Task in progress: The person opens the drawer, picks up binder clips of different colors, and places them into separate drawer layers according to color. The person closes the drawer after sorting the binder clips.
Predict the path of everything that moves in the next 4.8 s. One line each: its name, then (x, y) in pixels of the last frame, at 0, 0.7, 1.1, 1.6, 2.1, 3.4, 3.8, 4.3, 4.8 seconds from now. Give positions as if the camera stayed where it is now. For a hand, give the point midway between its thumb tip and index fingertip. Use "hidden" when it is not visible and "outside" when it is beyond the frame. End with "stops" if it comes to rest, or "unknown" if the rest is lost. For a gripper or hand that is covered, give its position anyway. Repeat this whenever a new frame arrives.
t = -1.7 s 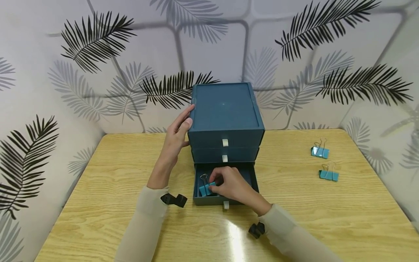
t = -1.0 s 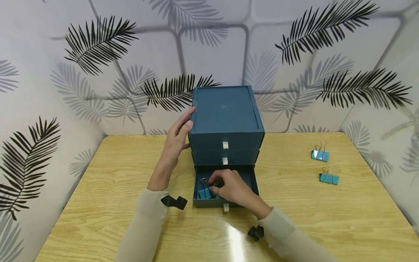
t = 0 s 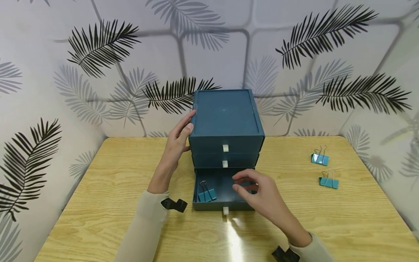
right hand: (232, 179) (264, 182) (283, 185) (310, 182) (331, 174) (317, 178) (316, 179) (320, 178) (317, 175)

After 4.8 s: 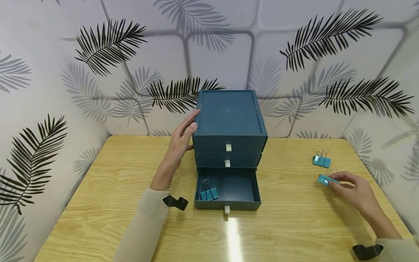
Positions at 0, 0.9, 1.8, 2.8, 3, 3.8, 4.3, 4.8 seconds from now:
teal binder clip: (328, 180) (315, 180) (304, 179) (278, 182) (269, 183) (241, 184) (231, 187) (226, 190)
right hand: (319, 176) (310, 177) (299, 175) (275, 178) (267, 178) (242, 179) (233, 182) (227, 184)

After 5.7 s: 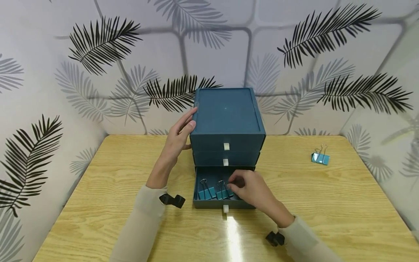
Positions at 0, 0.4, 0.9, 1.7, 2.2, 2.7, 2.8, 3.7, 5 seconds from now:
right hand: (227, 182) (237, 173) (249, 167) (269, 156) (286, 151) (302, 148) (303, 147) (317, 148) (309, 155)

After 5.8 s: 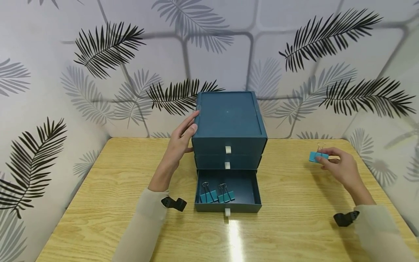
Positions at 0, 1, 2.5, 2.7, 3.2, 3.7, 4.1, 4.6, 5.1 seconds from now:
teal binder clip: (319, 157) (314, 157) (293, 168) (288, 169) (277, 174) (268, 181) (261, 183) (253, 188) (245, 188)
right hand: (310, 153) (308, 154) (289, 163) (284, 166) (275, 171) (267, 176) (260, 179) (254, 181) (245, 182)

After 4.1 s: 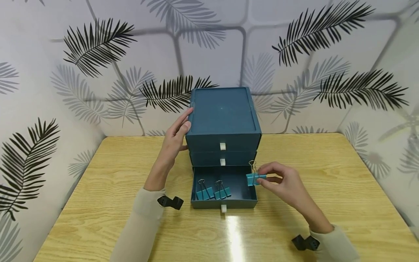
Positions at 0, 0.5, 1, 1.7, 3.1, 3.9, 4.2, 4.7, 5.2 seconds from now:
teal binder clip: (256, 179) (248, 184) (240, 184) (236, 183) (237, 186) (237, 186) (237, 186) (237, 186) (236, 183)
right hand: (256, 175) (249, 177) (240, 178) (234, 177) (241, 181) (231, 205) (226, 207) (223, 206) (222, 199)

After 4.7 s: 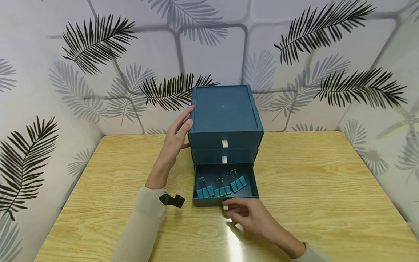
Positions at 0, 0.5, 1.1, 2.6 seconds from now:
teal binder clip: (206, 192) (205, 187) (206, 177) hidden
teal binder clip: (223, 191) (222, 187) (222, 176) hidden
teal binder clip: (238, 184) (237, 181) (237, 171) hidden
blue drawer with white pull tab: (226, 187) (225, 184) (225, 177) (224, 169)
right hand: (224, 204) (224, 197) (224, 186) (223, 170)

